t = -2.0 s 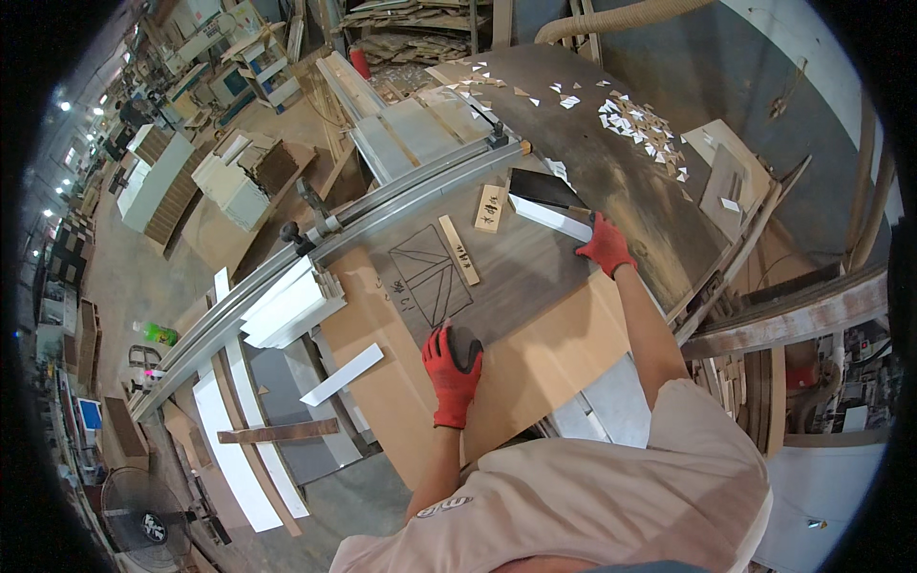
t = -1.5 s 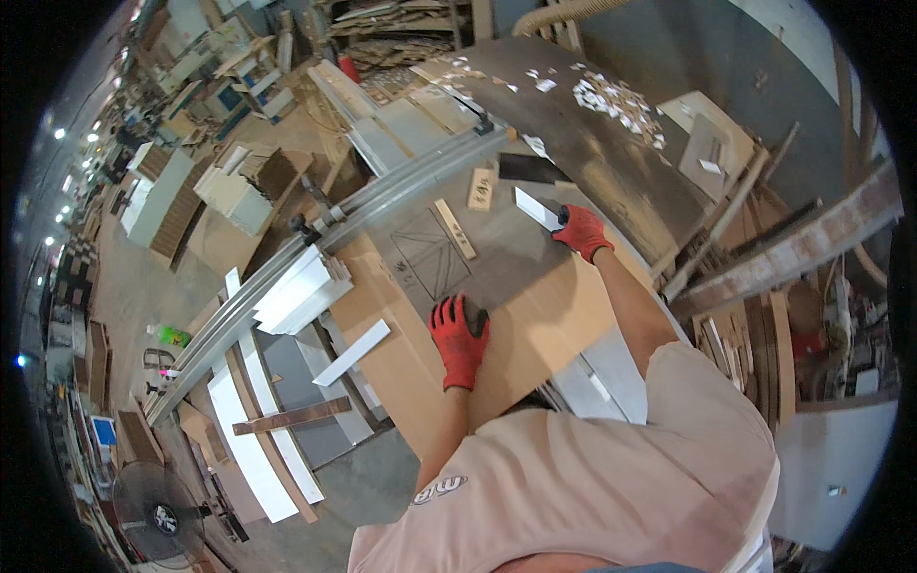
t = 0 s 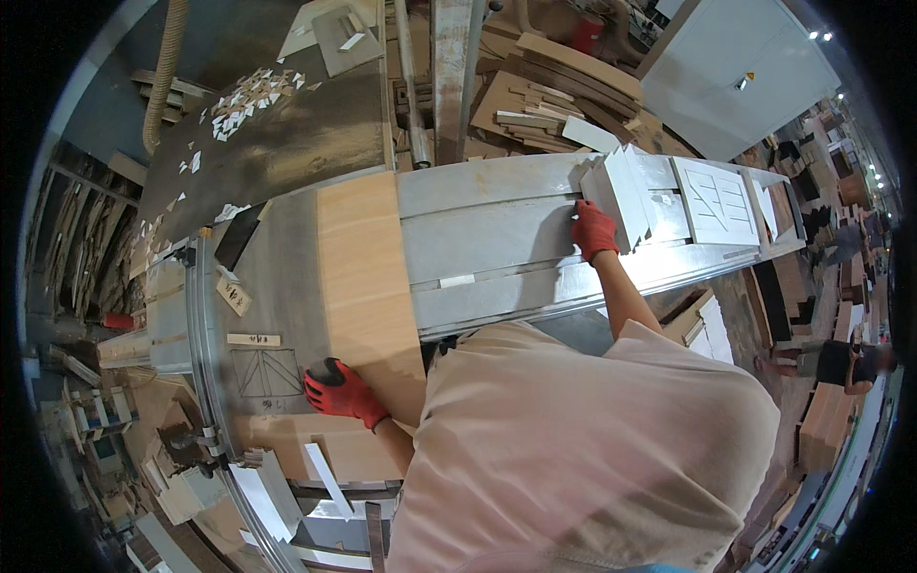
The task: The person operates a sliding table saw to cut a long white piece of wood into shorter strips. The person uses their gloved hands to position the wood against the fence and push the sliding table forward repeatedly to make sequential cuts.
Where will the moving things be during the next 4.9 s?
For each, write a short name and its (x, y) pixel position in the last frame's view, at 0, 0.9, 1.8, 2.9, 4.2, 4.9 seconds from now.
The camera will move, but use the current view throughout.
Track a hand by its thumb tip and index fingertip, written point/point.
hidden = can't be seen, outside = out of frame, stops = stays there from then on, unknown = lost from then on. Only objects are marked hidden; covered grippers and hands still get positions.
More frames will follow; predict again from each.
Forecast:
small bundle of white strips: hidden hidden hidden (277, 488) (318, 496) (316, 517)
short stack of white strips: hidden hidden hidden (281, 467) (324, 482) (325, 506)
left hand: (331, 362)/(304, 370) (334, 353)/(307, 359) (372, 402)/(360, 406) (313, 491)/(305, 482) (319, 492)/(318, 486) (349, 543)/(356, 558)
right hand: (578, 217)/(577, 207) (494, 256)/(495, 237) (373, 413)/(358, 419) (289, 488)/(271, 496) (323, 483)/(298, 494) (318, 498)/(309, 501)

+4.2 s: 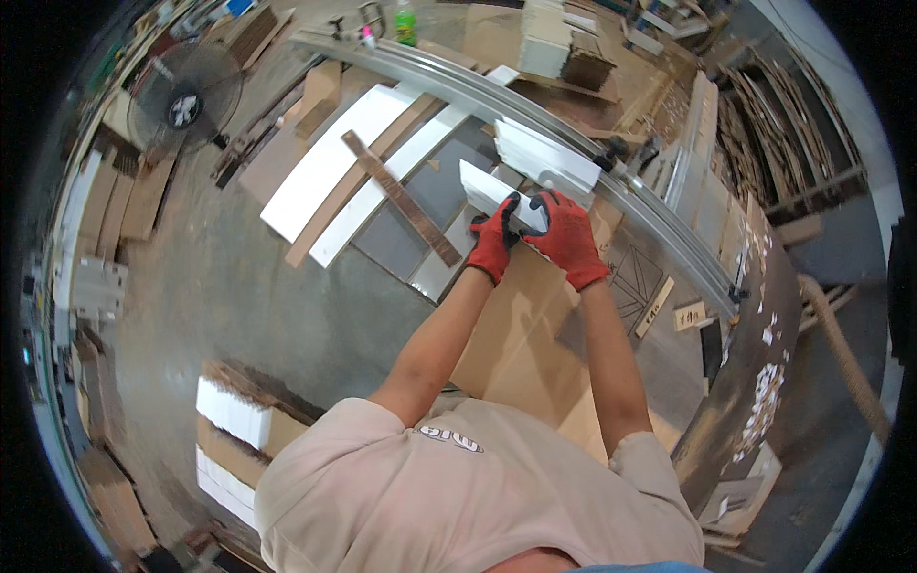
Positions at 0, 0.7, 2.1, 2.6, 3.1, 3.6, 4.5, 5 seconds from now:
small bundle of white strips: (513, 201) (524, 209) (668, 376) (695, 364) stops
short stack of white strips: (502, 199) (498, 204) (532, 219) stops
sliding saw table with fence and jig board: (652, 351) (652, 351) (652, 351) (652, 351) (652, 351) (652, 351) (652, 351) (633, 356)
left hand: (508, 199)/(511, 199) (485, 224)/(448, 190) (624, 389)/(644, 372) (682, 361)/(694, 358) (686, 361)/(699, 355) (686, 350)/(701, 343) (692, 334)/(696, 317) (660, 226)/(666, 195)
right hand: (529, 232)/(541, 199) (543, 238)/(545, 223) (653, 402)/(672, 398) (686, 391)/(706, 388) (703, 402)/(713, 411) (687, 370)/(700, 366) (687, 366)/(692, 361) (690, 361)/(694, 358)

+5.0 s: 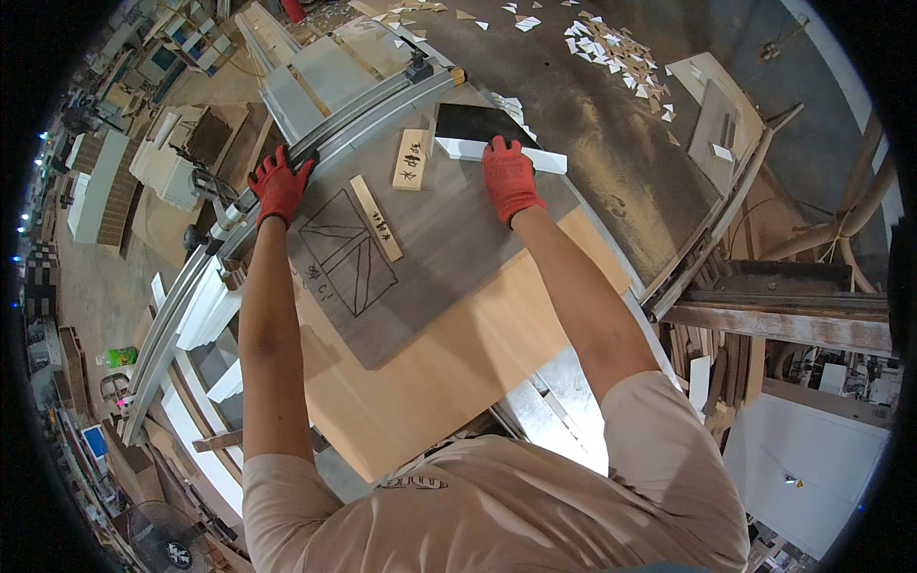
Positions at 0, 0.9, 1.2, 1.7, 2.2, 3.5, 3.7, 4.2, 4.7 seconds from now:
small bundle of white strips: (502, 155) (496, 148) (499, 147) (494, 147) (495, 144) (512, 153) (481, 152) (495, 156) (488, 290)
left hand: (311, 163)/(281, 146) (303, 158)/(273, 140) (305, 157)/(274, 140) (303, 156)/(273, 140) (304, 152)/(276, 138) (383, 341)/(309, 313) (397, 383)/(353, 362) (405, 388)/(357, 374) (320, 436)/(278, 410)
right hand: (491, 161)/(491, 151) (484, 154)/(482, 148) (486, 156)/(486, 147) (485, 152)/(484, 146) (487, 151)/(487, 145) (543, 178)/(570, 142) (517, 180)/(527, 139) (524, 183)/(528, 146) (511, 320)/(530, 294)

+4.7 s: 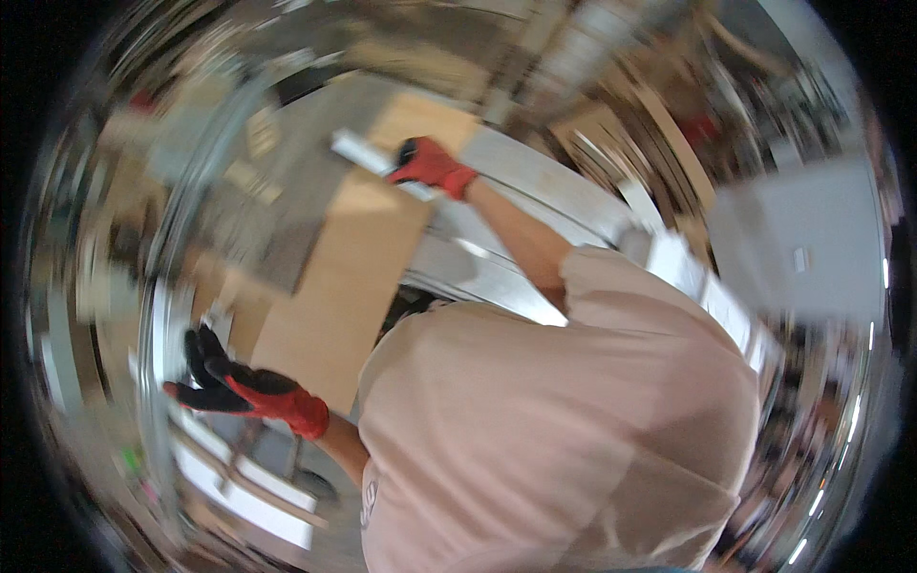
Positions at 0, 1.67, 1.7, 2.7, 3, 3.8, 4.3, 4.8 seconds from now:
small bundle of white strips: hidden hidden hidden hidden hidden hidden (230, 329) (204, 359)
left hand: (277, 320)/(244, 325) (356, 286)/(329, 271) (356, 287)/(330, 273) (317, 447)/(262, 492) outside (233, 539)/(207, 571) (282, 464)/(264, 486) (273, 408)/(247, 430)
right hand: (409, 177)/(418, 153) (599, 248)/(611, 235) (592, 246)/(604, 231) (358, 307)/(351, 294) (332, 366)/(326, 360) (329, 327)/(314, 318) (240, 339)/(215, 340) (215, 352)/(201, 344)

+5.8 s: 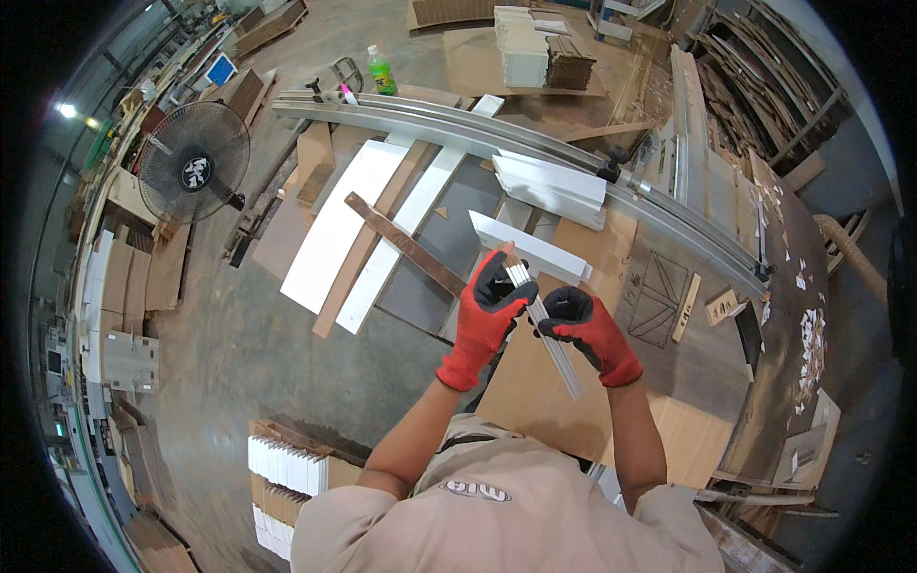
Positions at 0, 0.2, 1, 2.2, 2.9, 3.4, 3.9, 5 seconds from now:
small bundle of white strips: (543, 324) (540, 329) (532, 239) (673, 347) (732, 354) stops
sliding saw table with fence and jig board: (693, 358) (693, 358) (693, 358) (693, 358) (693, 358) (693, 358) (693, 358) (674, 349)
left hand: (530, 290)/(515, 250) (523, 296)/(507, 254) (497, 317)/(461, 279) (649, 366)/(653, 315) (715, 354)/(726, 343) (720, 353)/(728, 338) (716, 348)/(722, 333) (677, 213)/(669, 190)
right hand: (546, 328)/(548, 309) (543, 328)/(544, 310) (525, 241)/(524, 216) (664, 380)/(684, 360) (732, 385)/(750, 382) (741, 389)/(753, 392) (719, 351)/(725, 348) (723, 347)/(728, 343)

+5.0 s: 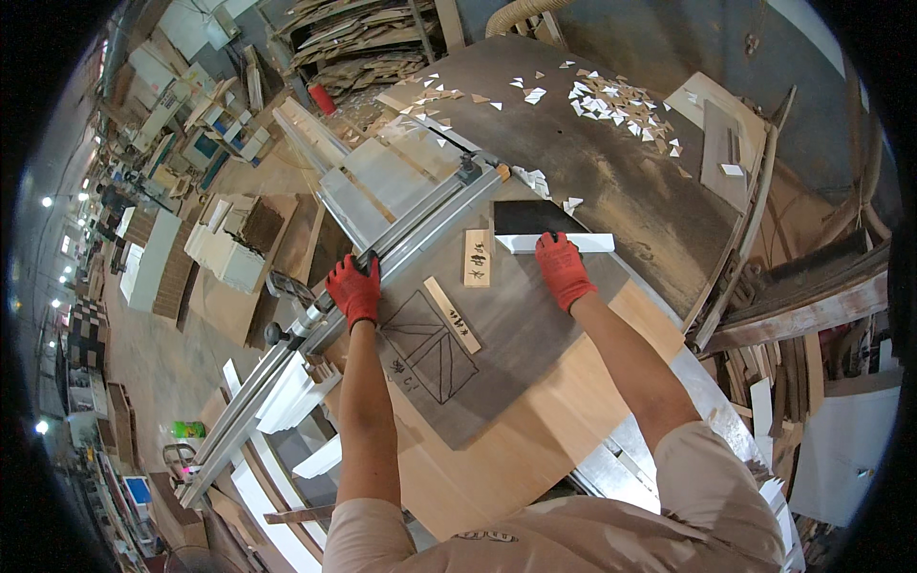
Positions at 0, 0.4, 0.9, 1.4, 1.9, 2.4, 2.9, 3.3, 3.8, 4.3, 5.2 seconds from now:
small bundle of white strips: (555, 244) (553, 237) (549, 239) (549, 237) (548, 236) (542, 231) (547, 236) (543, 241) (558, 264) (523, 307) (728, 514)
sliding saw table with fence and jig board: (504, 337) (503, 336) (498, 335) (499, 336) (497, 336) (495, 331) (502, 334) (504, 345) (498, 370) stops
left hand: (372, 259)/(348, 256) (373, 254)/(348, 252) (366, 257)/(344, 253) (367, 256)/(344, 254) (370, 255)/(351, 260) (363, 253)/(341, 253) (369, 255)/(344, 252) (381, 276)/(343, 262) (468, 423)/(429, 398) (453, 410)/(417, 391) (453, 377)/(423, 360)
right hand: (544, 254)/(544, 243) (542, 249)/(542, 239) (538, 250)/(538, 243) (537, 247)/(539, 243) (536, 246)/(538, 238) (532, 242)/(533, 236) (541, 247)/(543, 242) (577, 252)/(585, 225) (602, 287)/(615, 247) (536, 338)/(536, 296) (715, 519)/(723, 522)

